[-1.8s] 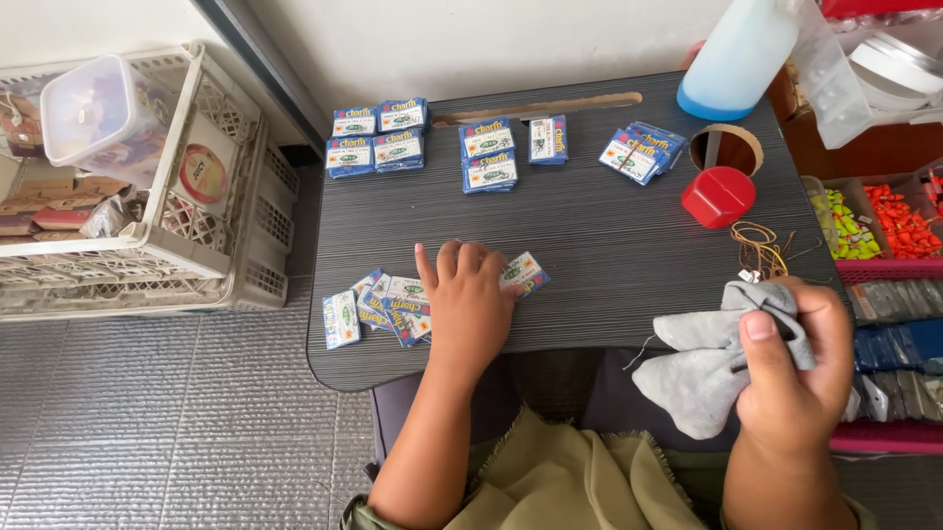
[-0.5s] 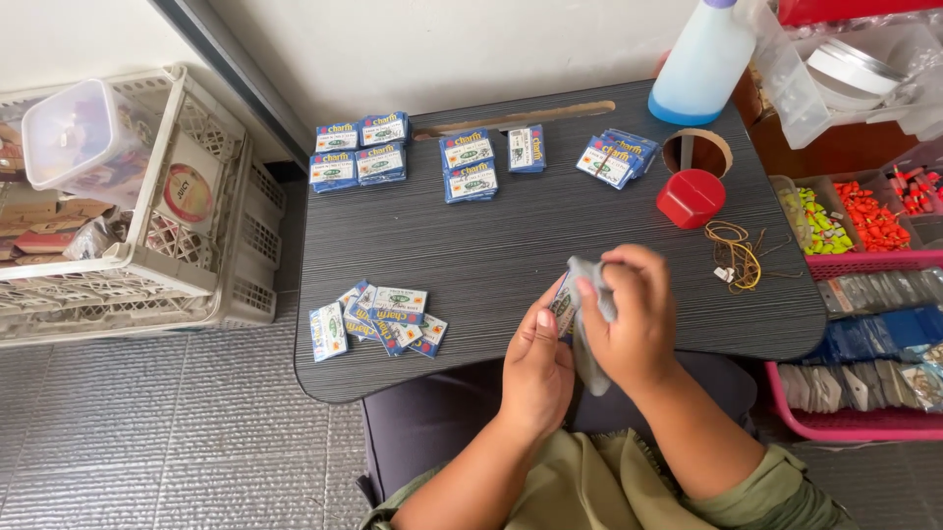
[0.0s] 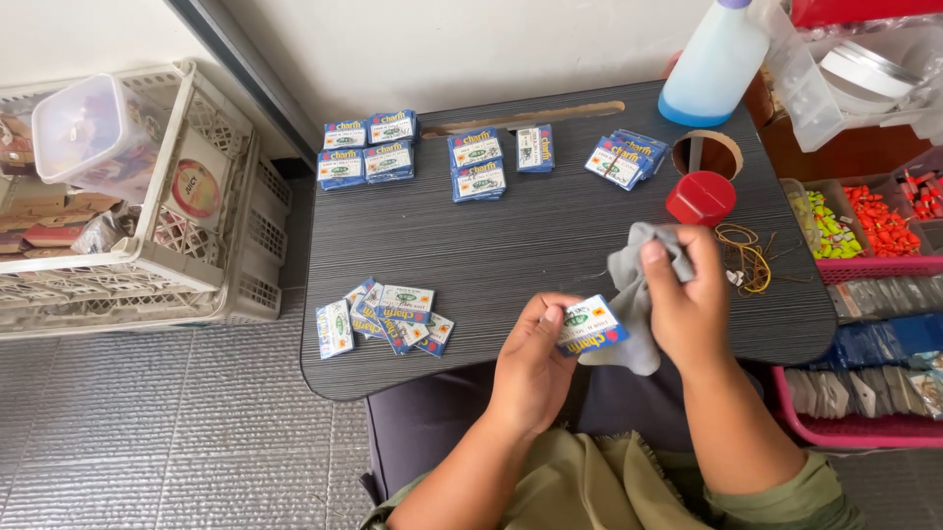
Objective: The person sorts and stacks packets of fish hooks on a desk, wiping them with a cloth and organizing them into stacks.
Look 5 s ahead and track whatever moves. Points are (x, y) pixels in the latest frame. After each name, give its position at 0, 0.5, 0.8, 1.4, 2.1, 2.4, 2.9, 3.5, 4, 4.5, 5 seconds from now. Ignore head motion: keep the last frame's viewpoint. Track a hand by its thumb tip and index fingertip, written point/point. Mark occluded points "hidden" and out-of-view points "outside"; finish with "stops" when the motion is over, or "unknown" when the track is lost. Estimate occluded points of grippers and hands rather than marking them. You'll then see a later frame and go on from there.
gray cloth: (637, 294) (550, 357) (605, 340) (587, 429) (550, 346) (638, 302) (598, 246) stops
blue and white fish hook packet: (592, 325) (528, 340) (520, 352) (449, 334) (443, 309) (430, 286) (491, 293) (413, 304) (446, 296) (470, 303) (497, 335)
blue and white fish hook packet: (334, 328) (334, 328) (334, 328) (334, 328) (334, 328) (334, 328) (334, 328) (324, 329) (316, 328) (430, 298) (481, 358)
left hand: (552, 310)/(579, 302) (511, 290)/(570, 256) (518, 298)/(544, 273) (390, 289)/(427, 289) (430, 321)/(413, 290) (431, 305)/(408, 279) (488, 310)/(470, 309) (322, 342)/(279, 335) (317, 344)/(303, 342) (414, 319)/(403, 296) (472, 357)/(460, 316)
right hand: (642, 257)/(648, 251) (523, 354)/(540, 346) (608, 290)/(616, 280) (565, 385)/(563, 372) (552, 319)/(553, 301) (640, 260)/(645, 239) (517, 287)/(513, 245) (409, 311)/(406, 278) (439, 306)/(437, 289) (459, 307)/(461, 297) (482, 351)/(468, 303)

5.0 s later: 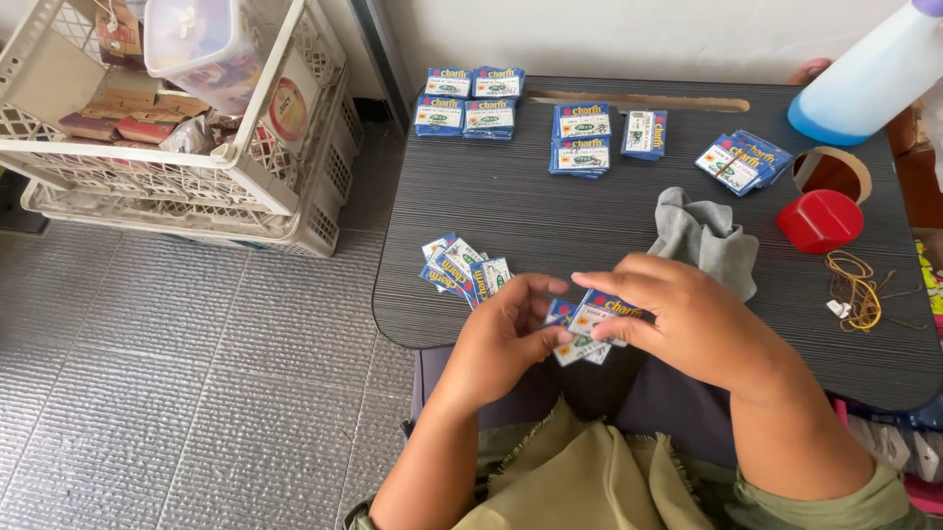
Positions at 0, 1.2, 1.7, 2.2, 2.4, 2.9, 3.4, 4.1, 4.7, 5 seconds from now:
blue and white fish hook packet: (572, 336) (396, 334) (400, 330) (412, 332) (477, 318) (486, 313) (511, 314) hidden hidden hidden
bunch of loose fish hook packets: (463, 269) (473, 282) (469, 282) (521, 250) (535, 259) (603, 253) (560, 301) (379, 336) (428, 333) (449, 331)
left hand: (567, 333)/(559, 290) (364, 311)/(378, 292) (423, 328)/(418, 298) (436, 330)/(422, 294) (509, 311)/(488, 279) (528, 325)/(515, 286) (586, 375)/(507, 246) (373, 318)/(332, 286) (382, 311)/(414, 289) (414, 301)/(438, 278)
right hand: (592, 329)/(585, 277) (499, 308)/(464, 254) (499, 308)/(465, 246) (509, 266)/(521, 230) (522, 267)/(540, 237) (583, 272)/(609, 232) (563, 279)/(566, 274) (483, 281)/(487, 250) (528, 266)/(526, 238) (549, 258)/(544, 227)

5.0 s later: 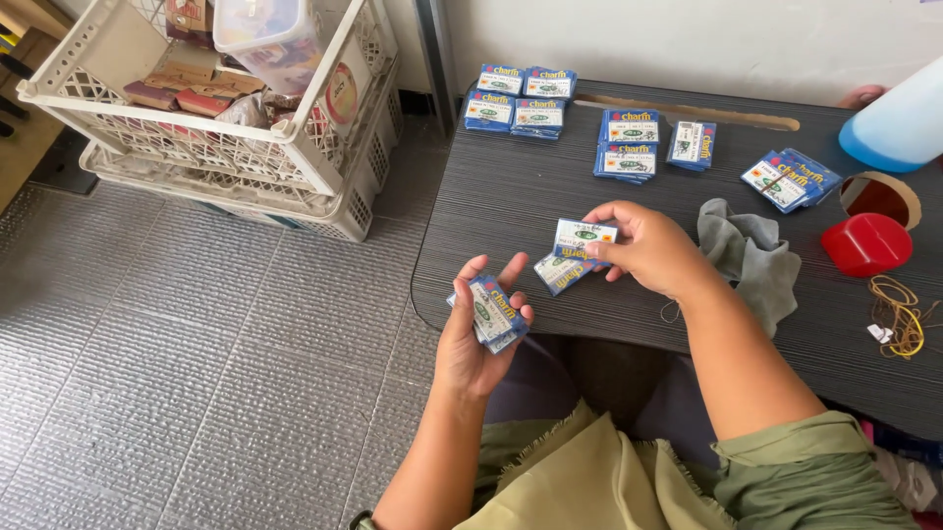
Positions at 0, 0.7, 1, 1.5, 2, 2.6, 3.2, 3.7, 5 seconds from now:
bunch of loose fish hook packets: (491, 312) (510, 313) (490, 309) (622, 347) (679, 357) (633, 289) (614, 213) stops
rubber-banded bundle of fish hook packets: (790, 180) (790, 180) (790, 180) (790, 180) (790, 180) (790, 180) (790, 180) (790, 180) (561, 279)
left hand: (459, 280)/(482, 262) (493, 282)/(514, 260) (437, 274)/(486, 263) (595, 314)/(638, 288) (672, 341)/(683, 286) (606, 270)/(615, 241) (553, 256)/(528, 225) (553, 256)/(535, 226) (568, 278)/(552, 248)
right hand: (590, 253)/(586, 222) (556, 288)/(561, 244) (589, 335)/(584, 315) (606, 418)/(614, 303) (664, 394)/(651, 302) (629, 330)/(640, 275) (612, 246)/(621, 204) (781, 134)/(802, 117) (714, 269)/(768, 209)

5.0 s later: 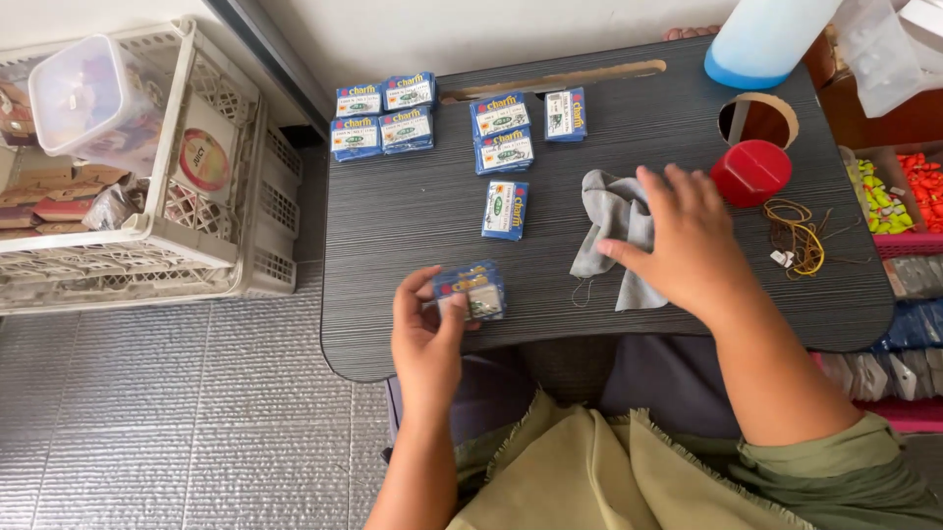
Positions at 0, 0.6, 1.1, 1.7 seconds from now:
gray cloth: (616, 236) (653, 294) (587, 223) (615, 231)
rubber-banded bundle of fish hook packets: (469, 293) (443, 292) (444, 296) (450, 291)
left hand: (461, 299)/(439, 273) (444, 313)/(412, 265) (454, 324)/(424, 290) (566, 358)/(565, 362)
right hand: (604, 247)/(637, 172) (689, 272)/(670, 242) (593, 259)/(607, 212) (614, 342)/(617, 341)

